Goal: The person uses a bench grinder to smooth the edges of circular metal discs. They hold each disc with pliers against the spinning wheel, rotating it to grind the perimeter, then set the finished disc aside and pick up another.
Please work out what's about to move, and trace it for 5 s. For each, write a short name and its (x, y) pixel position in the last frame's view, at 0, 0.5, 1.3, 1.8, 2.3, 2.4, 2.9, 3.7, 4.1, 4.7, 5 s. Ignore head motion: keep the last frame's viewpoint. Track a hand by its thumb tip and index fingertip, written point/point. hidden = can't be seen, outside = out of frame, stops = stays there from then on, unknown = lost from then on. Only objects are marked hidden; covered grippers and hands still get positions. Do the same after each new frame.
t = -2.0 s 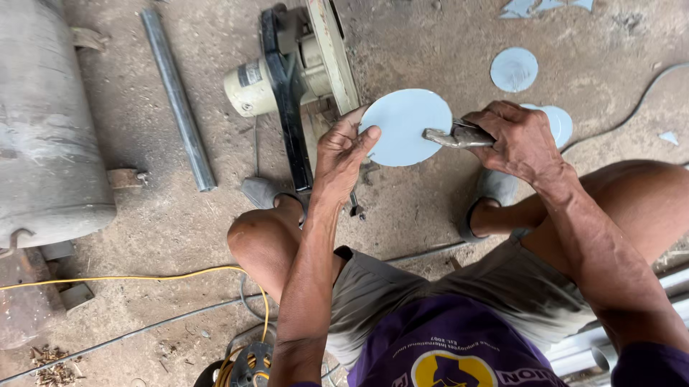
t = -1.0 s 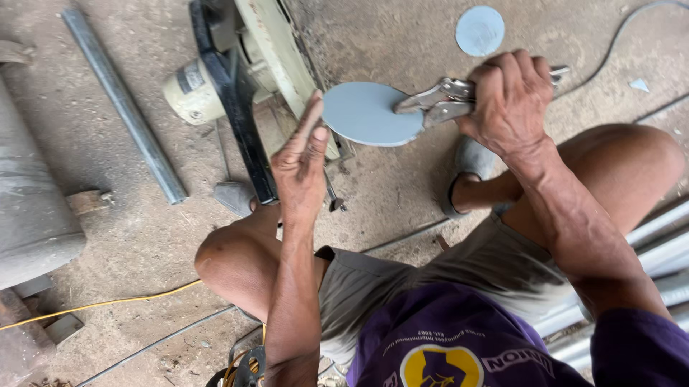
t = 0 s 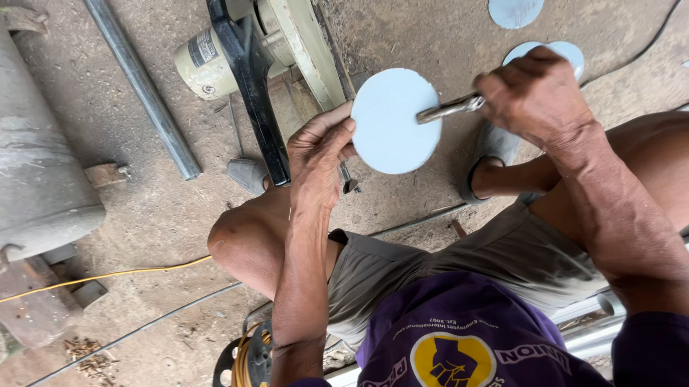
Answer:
light blue metal disc: (396, 120) (388, 35) (357, 90) (359, 63) outside outside (405, 37) (357, 71) (344, 85) (369, 72) (351, 93)
steel locking pliers: (468, 103) (431, 67) (400, 100) (403, 86) (476, 39) (502, 24) (438, 92) (379, 128) (376, 135) (377, 121) (376, 138)
left hand: (352, 122)/(350, 103) (293, 121)/(228, 98) (284, 121)/(227, 97) (283, 123)/(229, 101) (277, 107)/(252, 103) (273, 111)/(227, 111) (287, 117)/(221, 118) (281, 107)/(250, 106) (281, 109)/(247, 108) (284, 106)/(251, 108) (282, 108)/(257, 109)
right hand: (487, 84)/(491, 86) (433, 79)/(436, 79) (404, 116)/(407, 95) (398, 103)/(396, 99) (515, 55)/(478, 57) (556, 52)/(494, 38) (433, 76)/(420, 79) (363, 135)/(362, 122) (363, 144)/(365, 125) (369, 133)/(373, 114) (363, 147)/(364, 128)

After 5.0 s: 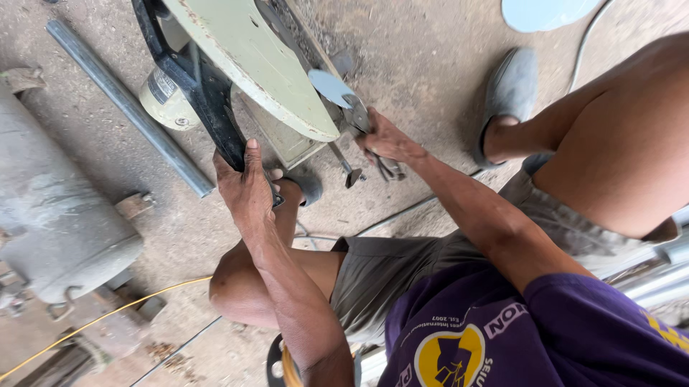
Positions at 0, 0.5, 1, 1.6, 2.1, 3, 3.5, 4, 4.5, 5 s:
light blue metal disc: (332, 88) outside outside outside outside outside (349, 138) (282, 75) (330, 90) (324, 95)
steel locking pliers: (368, 129) (455, 47) (402, 69) (411, 67) (409, 46) (408, 79) (432, 168) (447, 156) (432, 181) (417, 171)
left hand: (253, 138)/(233, 140) (293, 122)/(256, 120) (428, 128)/(412, 130) (429, 135)/(423, 136) (424, 123)/(432, 132) (431, 138)/(440, 159) (323, 138)/(307, 106) (270, 131)/(256, 117) (320, 130)/(310, 133) (316, 139)/(308, 134)
right hand: (356, 142)/(354, 120) (432, 40)/(433, 32) (391, 91)/(394, 67) (390, 97)/(397, 71) (392, 83)/(404, 62) (409, 104)/(414, 73) (442, 179)/(431, 162) (445, 179)/(398, 142) (409, 190)/(379, 150) (398, 189)/(384, 158)

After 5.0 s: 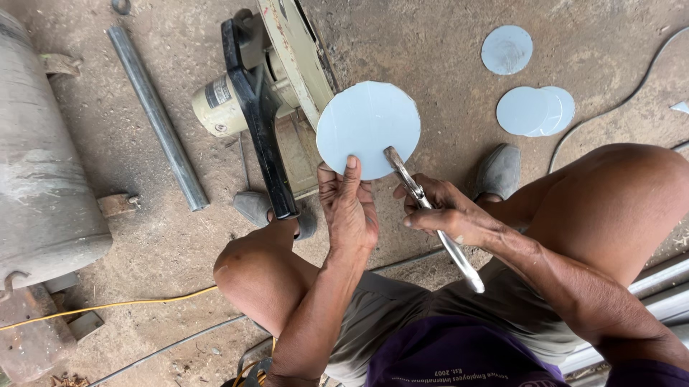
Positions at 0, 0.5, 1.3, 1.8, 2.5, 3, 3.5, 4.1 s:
light blue metal disc: (368, 130) (367, 128) (376, 127) (376, 133) (380, 134) (411, 100) (421, 84) (398, 114)
steel locking pliers: (428, 213) (438, 223) (429, 201) (431, 196) (430, 205) (440, 183) (441, 167) (444, 183)
left hand: (352, 163)/(344, 159) (349, 159)/(347, 157) (372, 168)/(369, 157) (367, 168)/(362, 158) (370, 170)/(365, 160) (447, 224)/(434, 184) (474, 237)/(460, 198) (372, 149)/(369, 144)
right hand: (410, 224)/(399, 198) (419, 230)/(405, 192) (410, 216)/(408, 193) (407, 206)/(412, 186) (405, 216)/(408, 195) (413, 194)/(419, 173) (414, 175)/(421, 158) (420, 188)/(426, 171)

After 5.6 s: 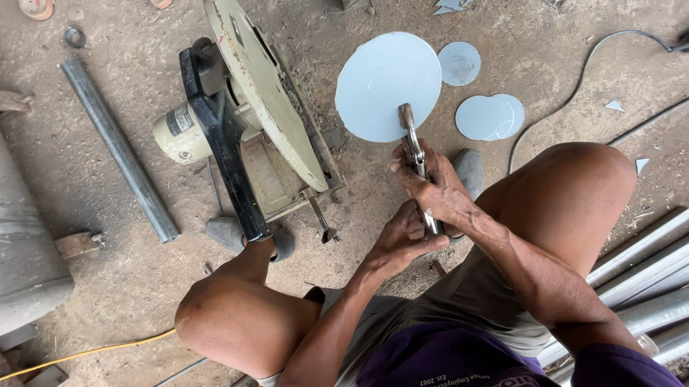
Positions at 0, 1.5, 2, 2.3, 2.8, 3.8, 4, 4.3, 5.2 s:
light blue metal disc: (388, 87) (456, 86) (455, 83) (390, 100) (346, 122) (321, 119) (320, 120) (324, 125) (330, 134)
steel locking pliers: (419, 167) (463, 134) (464, 124) (418, 144) (367, 163) (327, 166) (328, 164) (339, 164) (370, 151)
left hand: (446, 244)/(438, 195) (230, 185)/(209, 180) (251, 161)/(251, 178) (248, 163)/(245, 181) (238, 159)/(244, 188) (253, 153)/(238, 168) (252, 154)/(237, 167) (254, 154)/(242, 167) (253, 157)/(243, 168)
right hand: (394, 170)/(399, 163) (441, 135)/(435, 120) (439, 130)/(440, 120) (408, 152)/(407, 147) (363, 173)/(367, 172) (321, 175)/(332, 170) (323, 177)/(333, 173) (339, 182)/(343, 172) (379, 168)/(375, 161)

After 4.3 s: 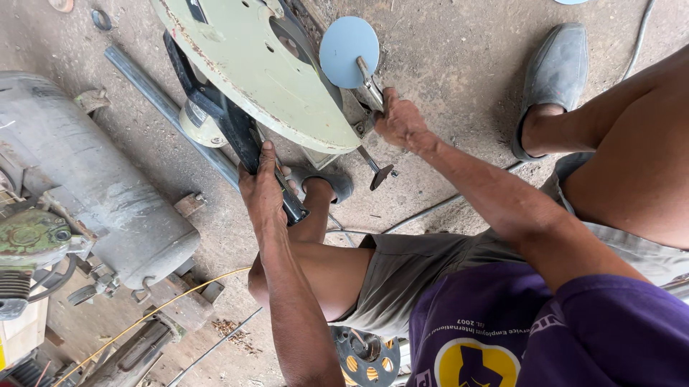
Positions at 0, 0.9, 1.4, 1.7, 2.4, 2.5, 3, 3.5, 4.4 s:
light blue metal disc: (349, 52) (357, 66) (348, 49) (355, 64) (343, 39) (342, 33) (342, 42) (344, 45) (347, 51)
steel locking pliers: (377, 96) (410, 73) (398, 65) (405, 50) (394, 50) (386, 61) (360, 98) (362, 100) (367, 103)
right hand: (380, 118)/(384, 103) (424, 93)/(419, 83) (414, 77)/(406, 69) (432, 49)/(419, 43) (416, 58)/(411, 52) (401, 73)/(397, 66) (362, 121)/(365, 107) (361, 124)/(368, 111) (379, 131)/(378, 111)

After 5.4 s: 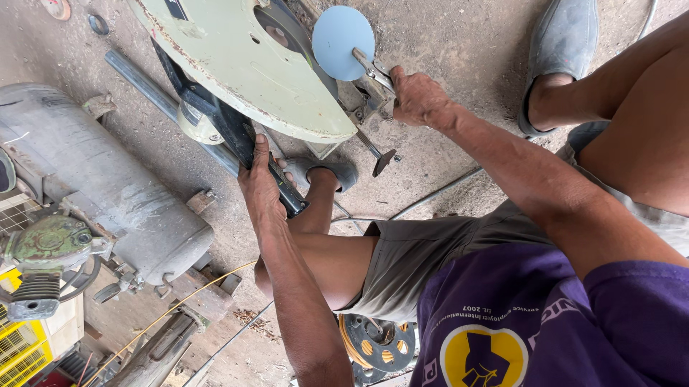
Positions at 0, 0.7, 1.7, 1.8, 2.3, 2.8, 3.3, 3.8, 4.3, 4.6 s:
light blue metal disc: (343, 43) (342, 45) (338, 36) (343, 41) (346, 48) (344, 44) (345, 43) (322, 9) (326, 15) (328, 20)
steel locking pliers: (385, 82) (396, 53) (392, 38) (396, 36) (387, 23) (380, 19) (382, 20) (366, 47) (351, 71) (352, 75)
right hand: (406, 104)/(400, 85) (425, 60)/(408, 43) (423, 42)/(404, 26) (427, 41)/(411, 21) (392, 12)/(399, 15) outside/(379, 2) (385, 7)/(394, 5) (388, 64)/(381, 51) (356, 96)/(361, 79) (356, 102)/(362, 85)

